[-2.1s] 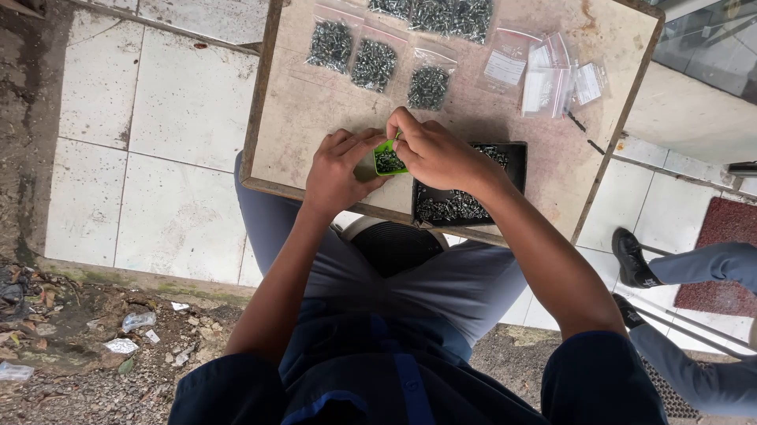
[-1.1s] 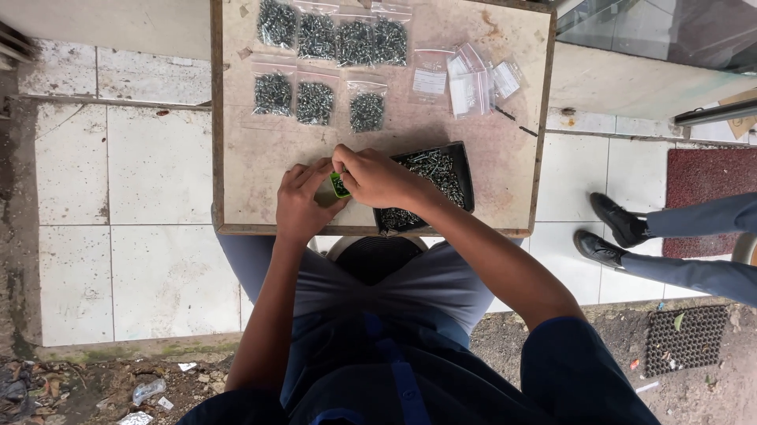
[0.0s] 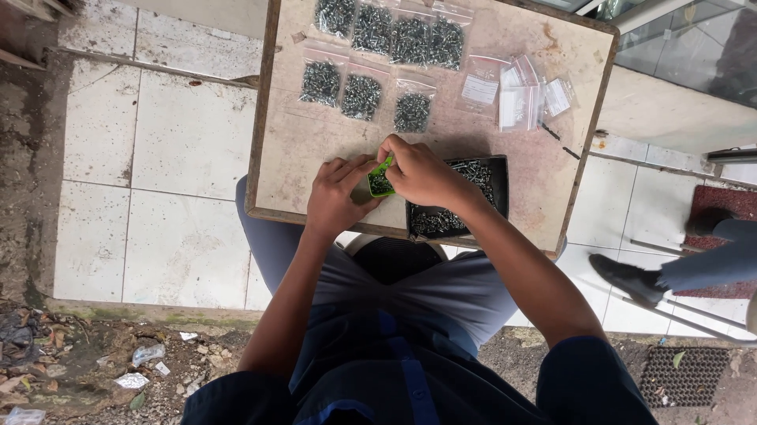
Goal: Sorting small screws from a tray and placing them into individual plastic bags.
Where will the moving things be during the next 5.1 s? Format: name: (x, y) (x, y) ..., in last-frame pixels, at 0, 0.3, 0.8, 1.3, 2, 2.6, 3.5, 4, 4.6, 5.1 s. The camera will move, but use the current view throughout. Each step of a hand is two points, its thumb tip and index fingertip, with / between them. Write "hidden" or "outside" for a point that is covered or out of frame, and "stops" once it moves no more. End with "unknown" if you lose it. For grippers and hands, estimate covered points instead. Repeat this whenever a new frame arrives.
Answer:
left hand: (379, 194)/(379, 164) (378, 197)/(377, 165) (381, 191)/(372, 158) (379, 193)/(369, 155) (382, 189)/(381, 172) (383, 194)/(382, 175) (379, 196)/(372, 163) (382, 195)/(375, 174) (377, 195)/(368, 176) (381, 192)/(366, 179)
right hand: (394, 169)/(382, 164) (380, 162)/(371, 155) (379, 157)/(372, 157) (381, 158)/(372, 156) (437, 158)/(432, 161) (434, 186)/(432, 199) (385, 173)/(382, 166) (381, 167)/(374, 167) (378, 176)/(364, 163) (369, 175)/(357, 149)

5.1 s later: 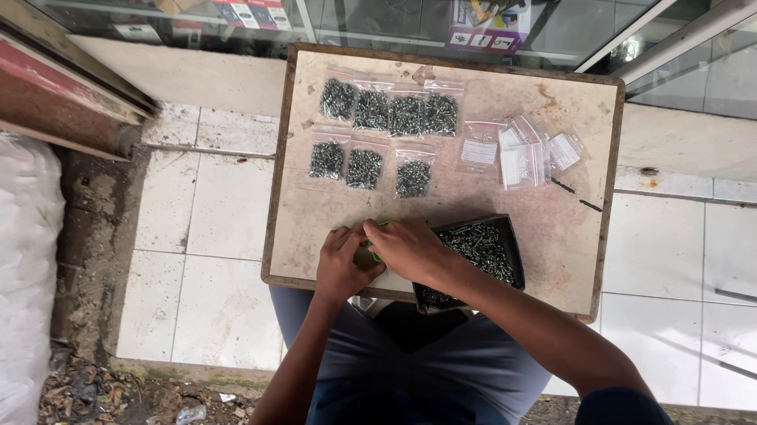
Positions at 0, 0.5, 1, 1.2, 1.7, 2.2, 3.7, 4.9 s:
right hand: (374, 241)/(362, 216) (375, 241)/(360, 222) (376, 243)/(371, 239) (372, 249)/(371, 247) (380, 218)/(378, 223) (387, 213)/(384, 214) (394, 219)/(391, 230) (400, 224)/(403, 233)

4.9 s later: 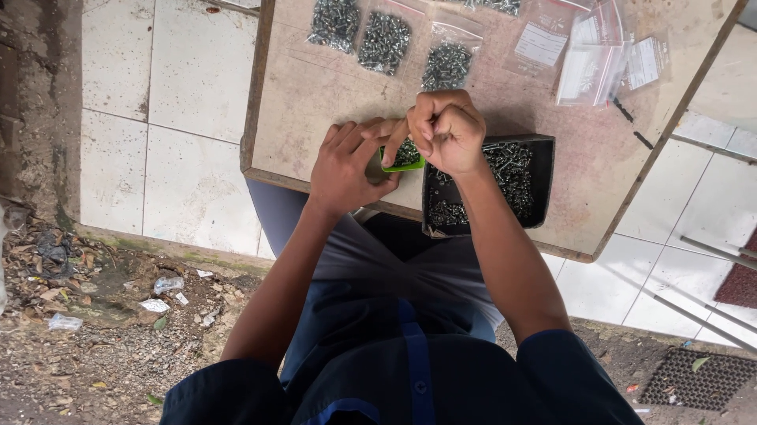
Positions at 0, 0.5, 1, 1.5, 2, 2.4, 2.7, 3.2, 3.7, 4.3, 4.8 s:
left hand: (397, 166)/(385, 145) (394, 170)/(386, 139) (396, 172)/(400, 138) (403, 172)/(413, 148) (407, 176)/(407, 144) (405, 175)/(413, 146) (410, 176)/(413, 146) (402, 175)/(408, 122) stops
right hand: (430, 128)/(430, 140) (435, 134)/(429, 144) (446, 135)/(422, 143) (509, 205)/(512, 172) (508, 218)/(515, 182) (477, 206)/(480, 186) (467, 202)/(472, 186) (467, 192)/(468, 184) (462, 201)/(459, 193) (494, 188)/(486, 182) (470, 226)/(485, 198)

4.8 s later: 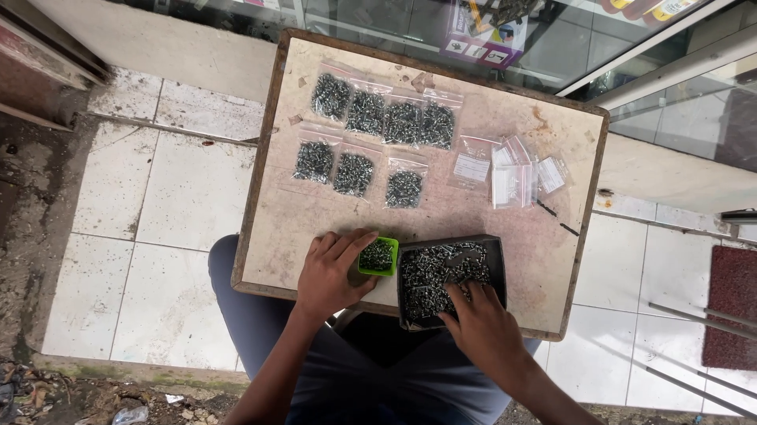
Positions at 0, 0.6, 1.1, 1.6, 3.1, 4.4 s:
clear zip bag with white label: (472, 163) (472, 163) (472, 163) (472, 163) (472, 163) (391, 196)
left hand: (377, 273)/(376, 234) (378, 276)/(374, 237) (374, 283)/(367, 244) (382, 264)/(361, 232) (383, 264)/(373, 230) (416, 220)/(400, 216)
right hand: (440, 315)/(448, 288) (440, 294)/(433, 282) (450, 273)/(452, 290) (435, 289)/(425, 293) (461, 237)/(463, 255) (406, 193)/(418, 198)

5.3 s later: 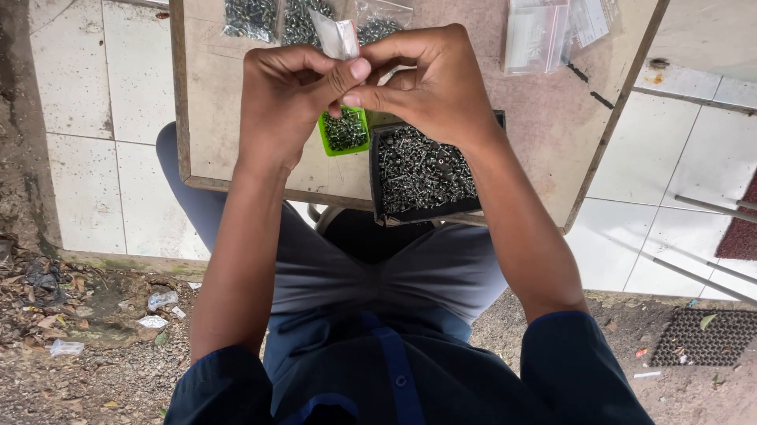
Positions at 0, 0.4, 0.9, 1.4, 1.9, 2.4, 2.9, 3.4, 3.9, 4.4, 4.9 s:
small green plastic cup: (344, 130) (344, 130) (344, 130) (344, 130) (344, 130) (344, 130) (344, 130) (343, 130) (375, 79) (385, 79) (384, 78)
clear zip bag with white label: (337, 39) (348, 47) (362, 58) (344, 60) (353, 96) (330, 110) (299, 108) (287, 131) (301, 127) (313, 117) (332, 124)
left hand: (365, 64)/(360, 75) (368, 56)/(362, 77) (364, 52)/(366, 77) (354, 91)/(345, 106) (357, 80)/(357, 45) (341, 106)/(335, 72) (325, 114)/(295, 70) (315, 140)/(285, 96) (323, 140)/(296, 95) (322, 132)/(312, 85) (355, 137)/(323, 88)
right hand: (342, 98)/(348, 70) (360, 79)/(364, 57) (368, 64)/(365, 67) (352, 57)/(348, 52) (337, 93)/(349, 84) (354, 97)/(340, 57) (330, 103)/(320, 68) (355, 151)/(334, 99) (367, 109)/(370, 41) (381, 100)/(392, 39) (375, 96)/(388, 40)

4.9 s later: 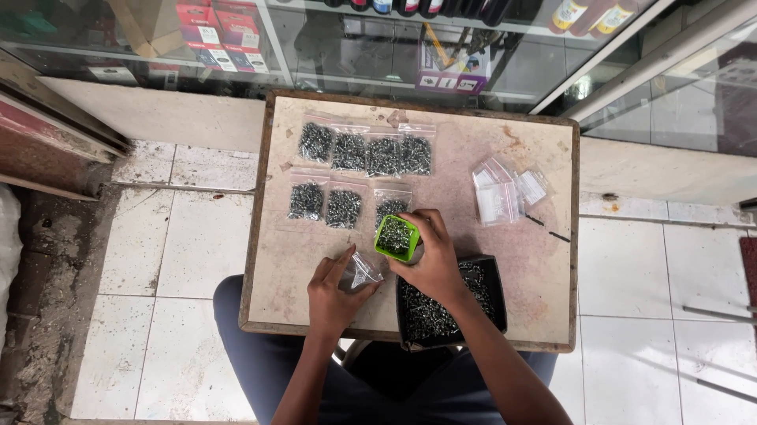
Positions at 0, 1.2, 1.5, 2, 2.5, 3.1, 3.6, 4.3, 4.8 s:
small green plastic cup: (397, 237) (410, 235) (416, 237) (425, 232) (441, 212) (447, 222) (402, 251) (392, 251) (403, 252)
clear zip bag with white label: (361, 272) (378, 260) (386, 260) (396, 254) (419, 239) (415, 241) (391, 225) (331, 192) (435, 182)
left hand: (378, 279)/(353, 246) (407, 261)/(380, 228) (410, 260)/(386, 229) (423, 250)/(397, 221) (448, 231)/(420, 208) (438, 226)/(433, 214) (425, 209)/(402, 204) (347, 178)/(344, 158) (457, 176)/(470, 175)
right hand: (393, 250)/(399, 215) (415, 244)/(404, 219) (426, 241)/(405, 222) (439, 235)/(414, 227) (455, 214)/(431, 215) (451, 239)/(425, 246) (458, 239)/(462, 225) (401, 246)/(398, 233) (425, 232)/(431, 211)

